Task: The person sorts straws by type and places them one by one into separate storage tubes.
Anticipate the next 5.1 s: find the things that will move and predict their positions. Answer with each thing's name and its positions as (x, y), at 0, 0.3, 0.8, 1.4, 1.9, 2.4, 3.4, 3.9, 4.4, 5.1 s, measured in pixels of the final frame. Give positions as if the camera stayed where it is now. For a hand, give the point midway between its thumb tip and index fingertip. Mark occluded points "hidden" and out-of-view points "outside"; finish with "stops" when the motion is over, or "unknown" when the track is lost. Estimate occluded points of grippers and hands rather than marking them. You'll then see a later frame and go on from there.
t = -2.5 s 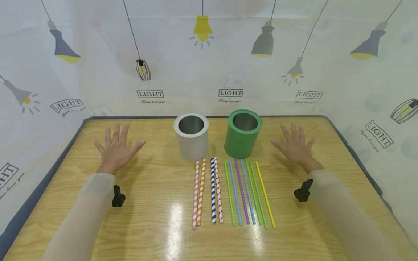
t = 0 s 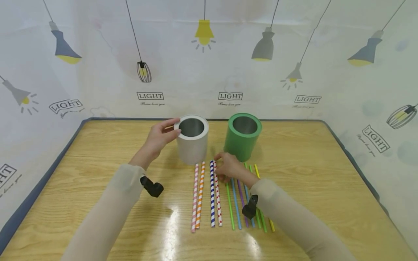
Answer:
white straw with red dots: (218, 193) (218, 192) (218, 190) (223, 181) (215, 145) (196, 101) (191, 128) (190, 131) stops
right hand: (215, 164) (214, 164) (213, 165) (213, 153) (209, 119) (197, 78) (189, 107) (188, 111) (194, 109) (210, 133)

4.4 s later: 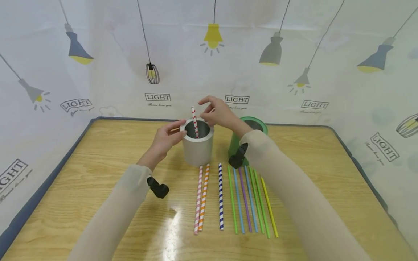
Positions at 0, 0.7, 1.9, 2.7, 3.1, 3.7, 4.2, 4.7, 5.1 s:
navy and white striped straw: (221, 196) (221, 196) (221, 196) (218, 196) (222, 195) (224, 186) (226, 172) (226, 163) (222, 153)
right hand: (201, 111) (216, 136) (220, 164) (215, 167) (215, 166) (214, 156) (215, 143) (215, 134) (211, 125)

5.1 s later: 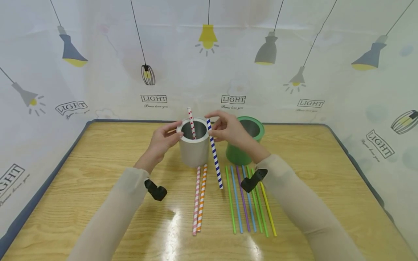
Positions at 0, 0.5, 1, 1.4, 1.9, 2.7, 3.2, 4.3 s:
navy and white striped straw: (215, 154) (209, 139) (203, 122) (199, 107) (196, 96) (198, 122) (198, 130) (196, 133)
right hand: (207, 125) (202, 110) (194, 94) (192, 79) (193, 69) (195, 98) (195, 109) (198, 110)

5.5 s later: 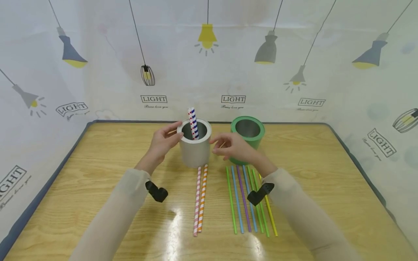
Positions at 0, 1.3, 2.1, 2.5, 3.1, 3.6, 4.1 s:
orange and white striped straw: (202, 198) (203, 198) (208, 199) (210, 200) (215, 193) (219, 171) (218, 143)
right hand: (212, 146) (206, 167) (206, 169) (207, 169) (210, 160) (214, 140) (215, 114)

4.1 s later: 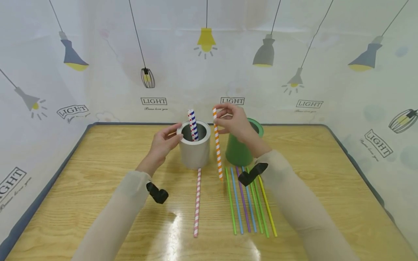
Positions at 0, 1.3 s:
orange and white striped straw: (217, 144) (202, 100)
right hand: (214, 115) (203, 72)

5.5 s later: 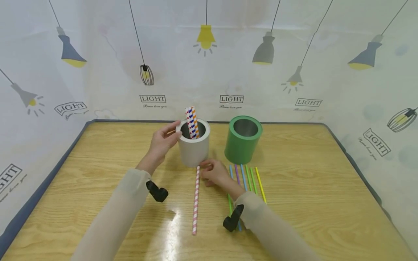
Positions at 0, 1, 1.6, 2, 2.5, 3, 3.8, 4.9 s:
pink and white striped straw: (197, 200) (204, 202) (206, 196) (206, 190) (209, 167) (209, 145) (208, 100) (201, 128)
right hand: (201, 168) (200, 172) (198, 166) (198, 159) (205, 138) (207, 114) (213, 73) (199, 108)

